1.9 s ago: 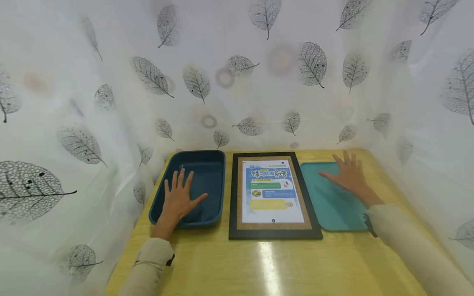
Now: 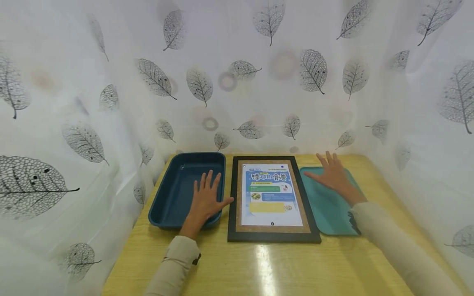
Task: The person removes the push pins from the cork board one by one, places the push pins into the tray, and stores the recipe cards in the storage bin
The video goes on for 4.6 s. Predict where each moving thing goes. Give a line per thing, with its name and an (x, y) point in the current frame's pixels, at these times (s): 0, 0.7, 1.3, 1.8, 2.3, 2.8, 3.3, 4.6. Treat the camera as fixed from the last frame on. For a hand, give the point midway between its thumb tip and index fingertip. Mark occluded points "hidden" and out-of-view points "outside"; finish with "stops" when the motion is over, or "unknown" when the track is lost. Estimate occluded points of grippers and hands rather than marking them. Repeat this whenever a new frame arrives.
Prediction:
right hand: (312, 164) (305, 163) (298, 161) (294, 164) (290, 166) (285, 167) (278, 168) (261, 167)

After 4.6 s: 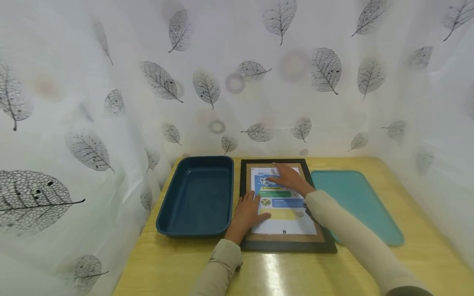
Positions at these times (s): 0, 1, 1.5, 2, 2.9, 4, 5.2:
small pale push pin: (253, 170) (253, 170) (253, 170) (251, 169) (252, 169) (251, 170) (270, 165)
right hand: (271, 171) (258, 173) (252, 172) (250, 172) (251, 170) (251, 171) (271, 167)

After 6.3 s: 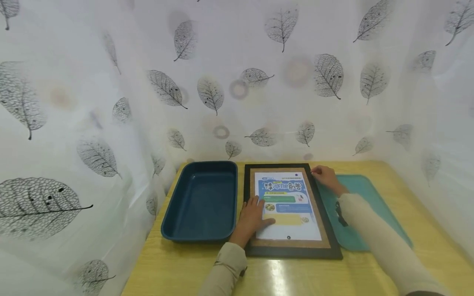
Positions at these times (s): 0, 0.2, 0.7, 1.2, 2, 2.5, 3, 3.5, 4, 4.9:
dark blue push pin: (296, 174) (296, 174) (296, 174) (296, 174) (296, 174) (295, 174) (296, 174) (297, 174) (304, 173) (317, 178)
right hand: (313, 172) (317, 173) (320, 178) (318, 176) (296, 174) (296, 175) (296, 175) (298, 175) (305, 174) (319, 178)

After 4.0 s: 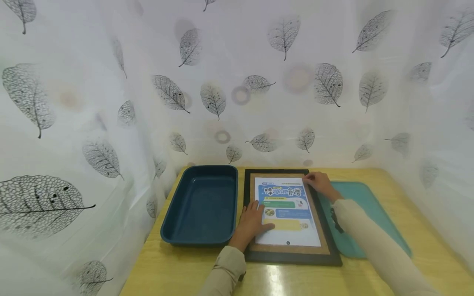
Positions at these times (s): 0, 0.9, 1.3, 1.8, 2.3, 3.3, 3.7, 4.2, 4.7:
dark blue push pin: (304, 178) (317, 183) (321, 187) (323, 190) hidden hidden hidden hidden hidden
right hand: (305, 179) (319, 184) (322, 189) (323, 191) (320, 190) (298, 204) (292, 216) (286, 226) (283, 233)

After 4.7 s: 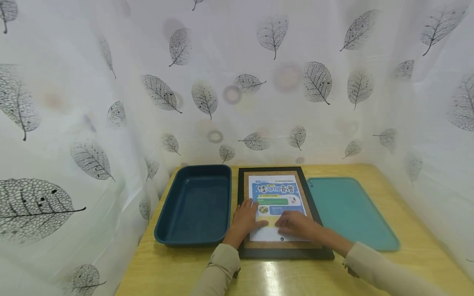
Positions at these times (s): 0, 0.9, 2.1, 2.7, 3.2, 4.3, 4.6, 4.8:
black push pin: (282, 239) (282, 238) (283, 237) (297, 209) (308, 194) (313, 189) hidden hidden
right hand: (277, 230) (280, 241) (284, 237) (297, 212) (309, 196) (313, 190) (311, 188) (304, 191)

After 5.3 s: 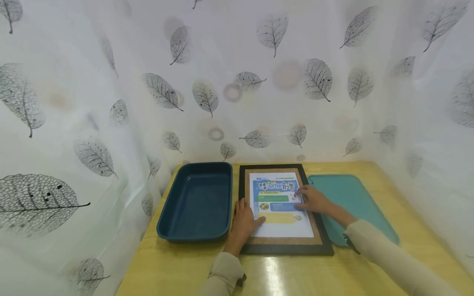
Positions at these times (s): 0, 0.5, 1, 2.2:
colorful printed recipe card: (278, 203) (278, 203) (280, 199) (201, 189)
left hand: (256, 209) (253, 208) (252, 199) (171, 197)

